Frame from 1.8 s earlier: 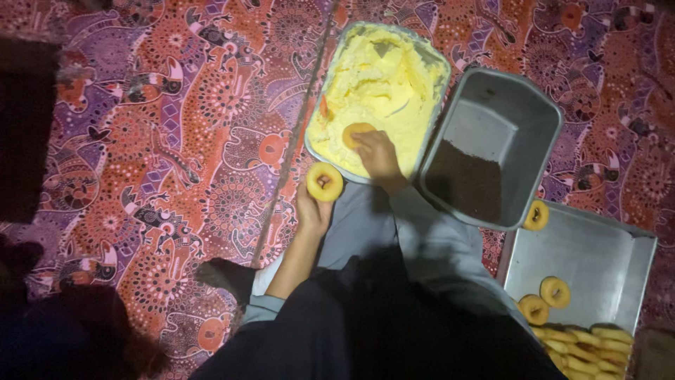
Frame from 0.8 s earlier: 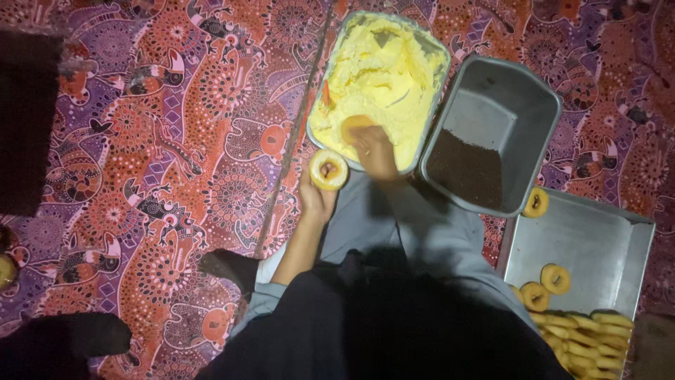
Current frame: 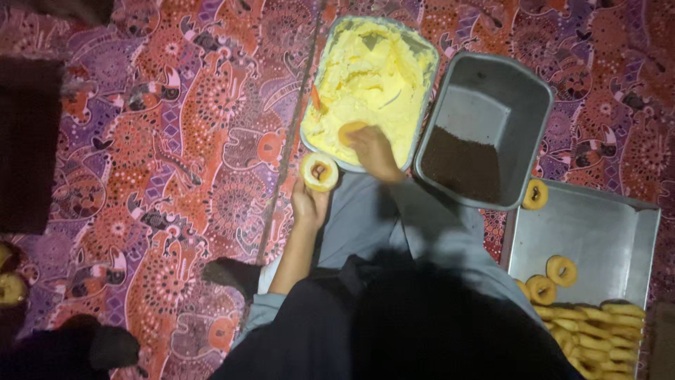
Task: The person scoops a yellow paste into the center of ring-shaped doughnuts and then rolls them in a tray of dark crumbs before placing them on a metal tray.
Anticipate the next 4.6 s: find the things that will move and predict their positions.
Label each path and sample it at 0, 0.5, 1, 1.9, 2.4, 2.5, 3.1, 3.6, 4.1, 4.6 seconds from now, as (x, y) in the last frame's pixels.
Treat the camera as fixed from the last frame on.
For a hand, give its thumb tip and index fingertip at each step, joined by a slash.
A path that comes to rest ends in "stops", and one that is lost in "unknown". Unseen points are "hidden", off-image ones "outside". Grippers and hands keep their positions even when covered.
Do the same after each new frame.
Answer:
golden ring doughnut: (319, 172) (397, 173) (450, 154) (570, 212) (549, 200) stops
golden ring doughnut: (354, 134) (416, 158) (478, 176) (565, 222) hidden hidden hidden hidden hidden hidden
golden ring doughnut: (561, 270) (561, 270) (561, 270) (561, 270) (559, 276) (562, 281) (475, 212) (350, 190) (311, 177) (315, 172)
golden ring doughnut: (540, 289) (540, 289) (540, 289) hidden hidden hidden (484, 223) (384, 179) (327, 179) (336, 131)
left hand: (298, 170)/(313, 157) (379, 169)/(398, 169) (446, 158)/(447, 154) (435, 165)/(435, 152) (437, 169)/(442, 156) (434, 175)/(438, 161) (444, 209)/(449, 205) (343, 183)/(353, 178) (309, 176)/(300, 167) (291, 168)/(309, 157)
right hand: (346, 147)/(344, 137) (423, 166)/(423, 167) (494, 178)/(495, 169) (577, 213)/(574, 213) (564, 273)/(569, 272) (567, 282)/(577, 279) (465, 241)/(473, 223) (380, 190)/(387, 168) (334, 175)/(334, 170) (334, 155)/(329, 140)

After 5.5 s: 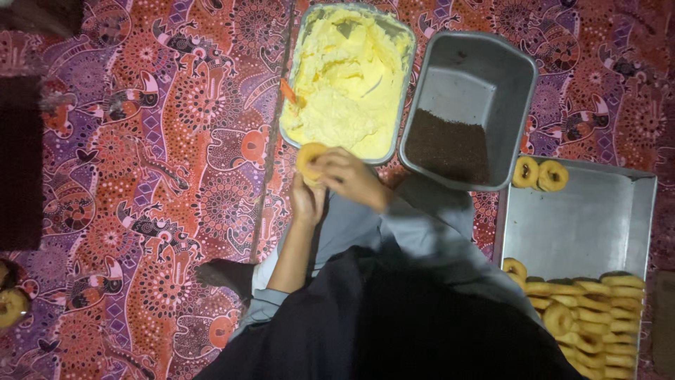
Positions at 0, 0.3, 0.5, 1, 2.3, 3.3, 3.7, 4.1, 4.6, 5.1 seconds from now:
golden ring doughnut: (313, 177) (326, 166) (362, 158) (436, 145) (588, 186) stops
golden ring doughnut: (312, 159) (361, 134) (388, 141) (475, 162) hidden hidden hidden hidden hidden hidden
golden ring doughnut: hidden hidden hidden hidden hidden hidden hidden (565, 237) (421, 197) (315, 170)
golden ring doughnut: hidden hidden hidden hidden hidden hidden hidden (587, 261) (438, 191) (342, 122)
left hand: (297, 168)/(310, 157) (307, 166)/(320, 154) (347, 157)/(362, 149) (439, 145)/(438, 139) (415, 159)/(415, 141) (421, 184)/(420, 170) (409, 188)/(410, 172) (423, 205)/(426, 194) (418, 199)/(416, 191) (294, 164)/(308, 160)
right hand: (326, 176)/(321, 166) (355, 144)/(352, 135) (395, 158)/(397, 147) (477, 171)/(482, 158) (613, 210)/(625, 217) (533, 250)/(550, 243) (551, 246)/(560, 235) (566, 228)/(582, 228) (450, 186)/(447, 177) (342, 139)/(340, 125)

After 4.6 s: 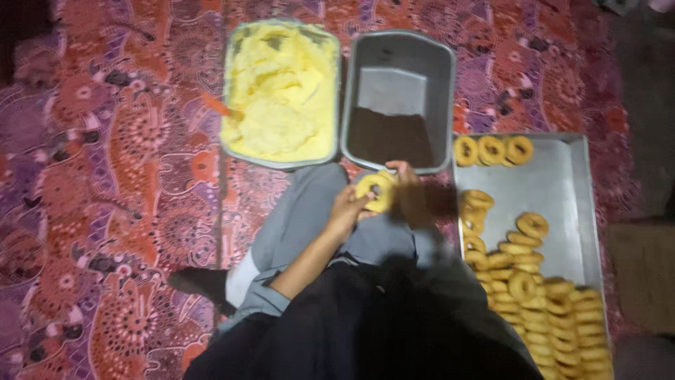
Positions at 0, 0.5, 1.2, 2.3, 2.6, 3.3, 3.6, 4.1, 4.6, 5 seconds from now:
golden ring doughnut: (373, 192) (270, 184) (264, 185) (349, 156) (389, 144) (429, 141) (557, 167) (548, 157) stops
golden ring doughnut: (388, 184) (285, 133) (260, 166) (367, 139) (411, 151) (418, 147) (551, 176) hidden hidden hidden
left hand: (370, 194)/(369, 188) (249, 182)/(262, 175) (248, 184)/(259, 172) (336, 157)/(347, 153) (384, 145)/(382, 142) (404, 144)/(410, 145) (384, 146)/(381, 131) (368, 153)/(367, 139) (389, 178)/(391, 165) (405, 200)/(409, 195)
right hand: (397, 177)/(393, 169) (288, 149)/(283, 136) (273, 175)/(263, 165) (368, 154)/(371, 148) (421, 153)/(419, 145) (442, 145)/(437, 139) (560, 169)/(563, 174) (551, 162)/(557, 170) (474, 218)/(490, 217) (433, 204)/(463, 204)

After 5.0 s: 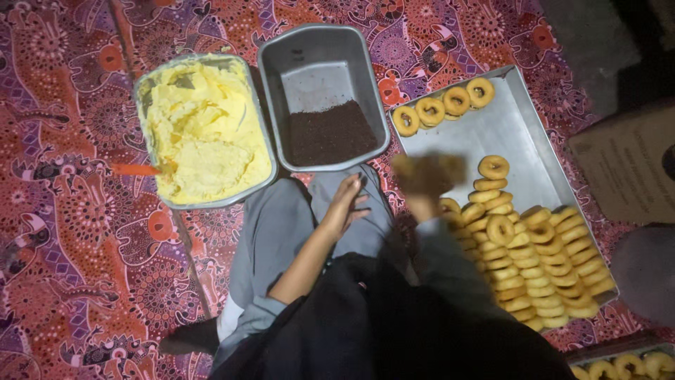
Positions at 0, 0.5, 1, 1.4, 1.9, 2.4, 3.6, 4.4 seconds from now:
golden ring doughnut: (407, 169) (303, 210) (228, 226) (214, 218) (217, 215) (215, 224) (221, 204) (321, 133)
golden ring doughnut: (447, 169) (326, 234) (232, 213) (210, 166) (211, 179) (196, 211) (221, 180) (350, 132)
left hand: (354, 186)/(358, 179) (280, 199)/(301, 184) (204, 223)/(211, 205) (189, 227)/(201, 214) (195, 226)/(205, 207) (192, 226)/(199, 208) (208, 216)/(214, 200) (314, 137)/(318, 139)
right hand: (381, 180)/(407, 170) (330, 250)/(318, 243) (236, 215)/(231, 204) (219, 179)/(210, 173) (216, 190)/(208, 187) (214, 204)/(202, 200) (232, 198)/(219, 189) (363, 128)/(358, 124)

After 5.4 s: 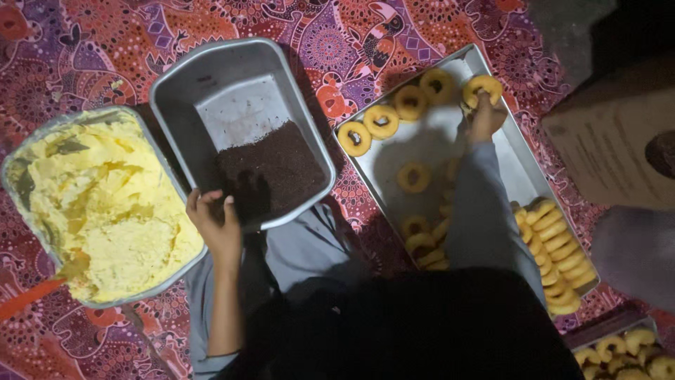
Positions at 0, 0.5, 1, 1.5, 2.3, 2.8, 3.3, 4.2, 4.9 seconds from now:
golden ring doughnut: (482, 92) (462, 73) stops
golden ring doughnut: (413, 176) (413, 176) (414, 174) (341, 200) (159, 299) (152, 295) (152, 298) (166, 285) (254, 174)
golden ring doughnut: hidden hidden (442, 167) (352, 203) (118, 265) (107, 270) (104, 310) (141, 278) (289, 167)
left hand: (229, 200)/(217, 196) (226, 206)/(209, 194) (228, 229)/(214, 219) (281, 247)/(296, 232) (125, 314)/(144, 294) (125, 313)/(133, 289) (127, 314)/(137, 288) (143, 294)/(155, 269) (250, 179)/(251, 178)
right hand: (485, 87)/(485, 87) (476, 96)/(473, 103) (428, 164)/(424, 154) (342, 203)/(355, 182) (143, 260)/(129, 246) (140, 274)/(119, 268) (143, 293)/(118, 289) (177, 286)/(151, 279) (305, 165)/(299, 155)

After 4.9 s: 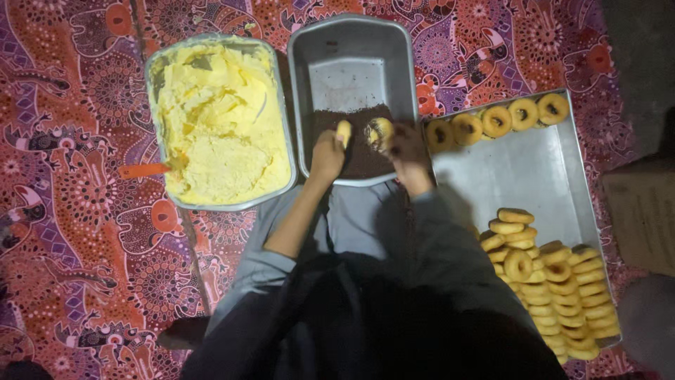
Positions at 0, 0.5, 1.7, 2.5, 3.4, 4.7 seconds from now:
golden ring doughnut: (343, 134) (369, 124) (449, 158) stops
golden ring doughnut: (379, 134) (365, 135) hidden hidden hidden hidden
golden ring doughnut: (515, 215) (515, 215) (515, 211) (519, 183) stops
golden ring doughnut: hidden hidden hidden hidden (287, 218) (224, 223)
golden ring doughnut: hidden hidden hidden (521, 230) (306, 186) (201, 213)
left hand: (339, 137)/(338, 138) (351, 137)/(361, 131) (360, 180)/(356, 168) (358, 215)/(357, 205) (256, 206)/(287, 185) (202, 224)/(214, 207)
right hand: (390, 139)/(387, 129) (384, 129)/(384, 118) (506, 217)/(526, 203) (490, 209)/(503, 194) (315, 204)/(309, 177) (217, 217)/(204, 206)

